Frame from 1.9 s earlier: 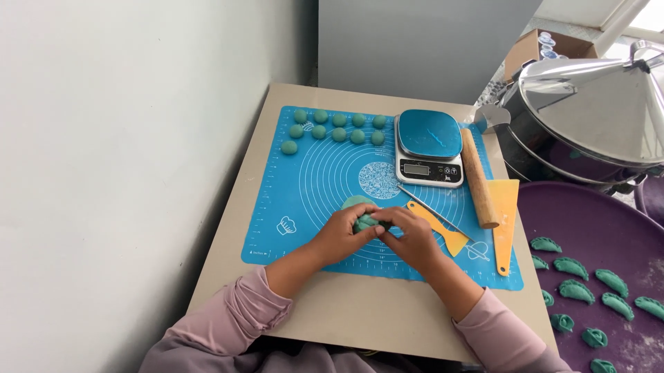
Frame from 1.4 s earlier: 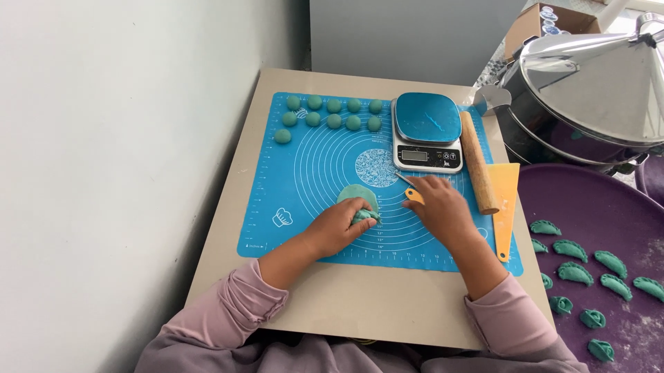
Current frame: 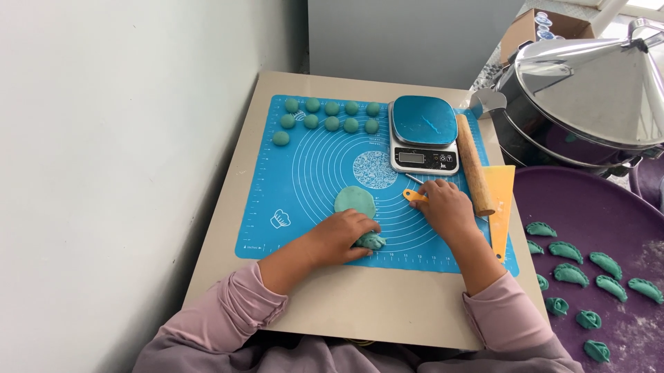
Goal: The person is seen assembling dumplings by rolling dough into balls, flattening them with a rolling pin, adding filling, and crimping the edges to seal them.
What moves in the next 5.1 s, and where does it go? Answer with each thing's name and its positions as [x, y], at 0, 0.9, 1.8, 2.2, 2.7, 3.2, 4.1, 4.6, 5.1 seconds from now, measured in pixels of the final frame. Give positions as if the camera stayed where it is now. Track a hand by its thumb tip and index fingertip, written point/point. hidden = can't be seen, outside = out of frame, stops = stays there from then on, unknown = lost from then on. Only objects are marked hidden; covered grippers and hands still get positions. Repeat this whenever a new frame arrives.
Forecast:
small orange scraper with handle: [417, 197] [436, 202] [445, 177] [458, 189] [441, 201] [435, 209] [431, 210] [456, 210] [449, 223]
green rose-shaped dumpling: [370, 241] [385, 239] [417, 230] [425, 224] [415, 226] [406, 228] [408, 226] [423, 225] [419, 220]
small piece of green dough: hidden hidden hidden hidden hidden hidden hidden [410, 219] [396, 207]
left hand: [368, 252]/[378, 230] [385, 248]/[395, 225] [414, 242]/[421, 222] [419, 233]/[426, 218] [412, 233]/[413, 224] [411, 233]/[412, 223] [413, 234]/[405, 222] [408, 220]/[409, 215] [406, 214]/[402, 209]
right hand: [413, 202]/[421, 194] [411, 200]/[413, 190] [436, 174]/[443, 169] [466, 173]/[466, 163] [488, 189]/[453, 184] [468, 198]/[439, 198] [457, 204]/[428, 204] [422, 208]/[437, 200] [417, 230]/[422, 209]

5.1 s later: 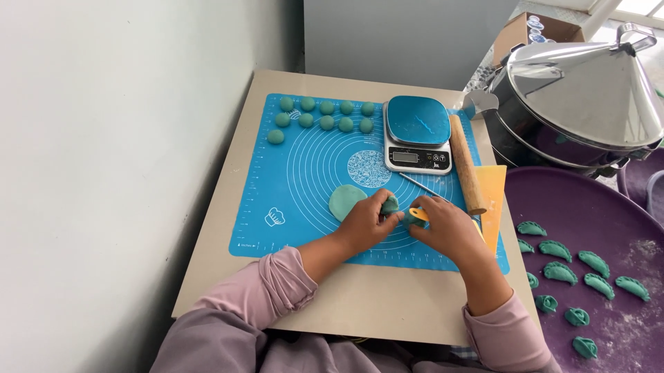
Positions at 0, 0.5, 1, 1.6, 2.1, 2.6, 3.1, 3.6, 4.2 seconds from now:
small orange scraper with handle: [441, 222] [462, 209] [428, 211] [424, 204] [433, 209] [445, 217] [464, 203] [435, 207] hidden
green rose-shaped dumpling: [412, 219] [416, 208] [411, 208] [408, 218] [410, 214] [411, 210] [439, 194] stops
small piece of green dough: [389, 205] hidden hidden hidden hidden [396, 207] [395, 205] [364, 190] [336, 194]
left hand: [399, 212]/[395, 207] [388, 211]/[403, 202] [399, 223]/[399, 216] [402, 229]/[399, 214] [401, 224]/[401, 216] [393, 207]/[401, 204] [396, 209]/[401, 201] [369, 188]/[376, 199] [334, 199]/[350, 195]
right hand: [410, 228]/[414, 208] [518, 205]/[460, 215] [457, 201]/[432, 223] [444, 183]/[420, 212] [476, 184]/[440, 203] [411, 220]/[413, 199] [431, 199]/[441, 180] [405, 196]/[406, 177] [404, 202]/[390, 195]

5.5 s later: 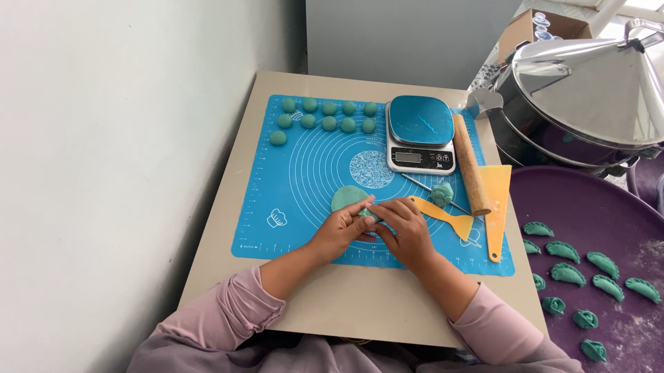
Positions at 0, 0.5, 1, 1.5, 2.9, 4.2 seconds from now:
left hand: [372, 220]/[374, 198] [377, 228]/[380, 224] [372, 218]/[371, 224] [373, 216]/[363, 230] [375, 222]/[380, 220] [375, 223]/[379, 207]

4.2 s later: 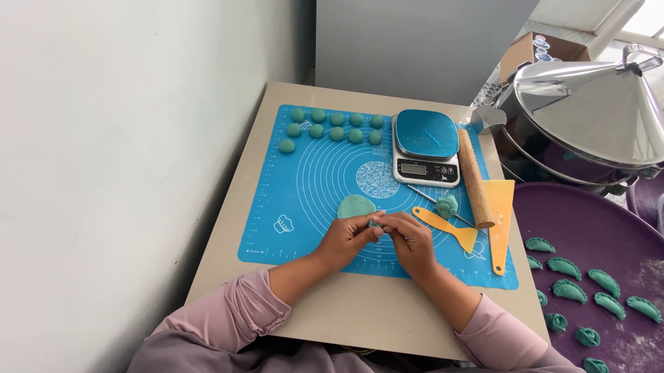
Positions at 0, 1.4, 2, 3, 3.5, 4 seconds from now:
left hand: [382, 230]/[386, 214] [372, 232]/[374, 191] [379, 223]/[385, 213] [375, 228]/[380, 214] [384, 230]/[388, 221] [373, 223]/[385, 220]
right hand: [385, 222]/[377, 222] [374, 229]/[371, 223] [375, 230]/[375, 216] [377, 232]/[379, 212] [386, 227]/[382, 232] [376, 232]/[378, 217]

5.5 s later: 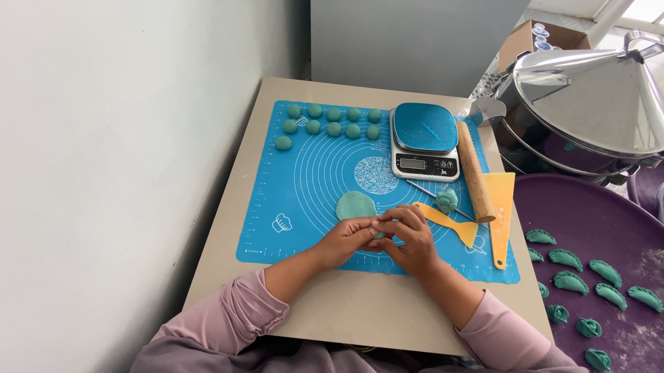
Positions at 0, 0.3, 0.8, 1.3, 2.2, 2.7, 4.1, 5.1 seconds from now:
small piece of green dough: [379, 233] [381, 229] [378, 227] [368, 216] [376, 226] [382, 234] stops
left hand: [377, 230]/[392, 216] [377, 230]/[392, 213] [380, 226]/[389, 219] [369, 215]/[378, 208] [370, 223]/[384, 208] [384, 235]/[396, 225] [390, 236]/[389, 240] [378, 229]/[384, 220]
right hand: [369, 237]/[374, 225] [377, 233]/[382, 231] [404, 247]/[392, 221] [417, 219]/[407, 247] [376, 228]/[378, 218] [377, 246]/[387, 230] [376, 235]/[379, 231] [381, 228]/[378, 219]

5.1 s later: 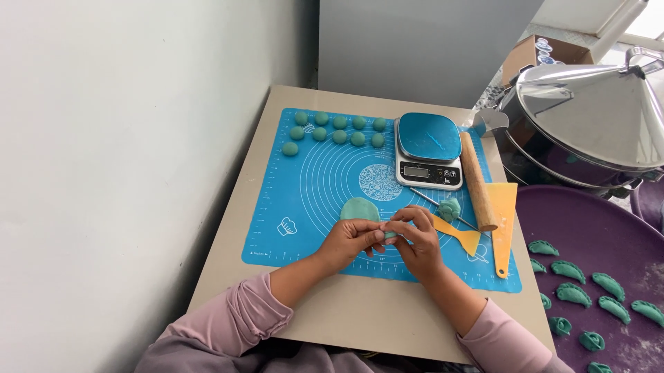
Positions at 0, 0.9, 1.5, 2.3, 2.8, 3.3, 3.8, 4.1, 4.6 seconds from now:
small piece of green dough: [389, 235] [382, 229] [370, 236] [352, 245] [340, 239] [376, 232] [356, 207] [361, 203] [362, 204]
left hand: [382, 234]/[388, 226] [379, 226]/[385, 228] [358, 223]/[367, 194] [329, 217]/[330, 189] [308, 206]/[314, 182] [382, 238]/[381, 204] [364, 214]/[354, 184] [365, 214]/[351, 181] [361, 206]/[357, 189]
right hand: [385, 234]/[383, 225] [373, 242]/[386, 205] [361, 242]/[347, 207] [367, 226]/[366, 192] [352, 247]/[350, 204] [380, 186]/[374, 165] [364, 204]/[350, 197] [368, 201]/[364, 198] [359, 208]/[360, 195]

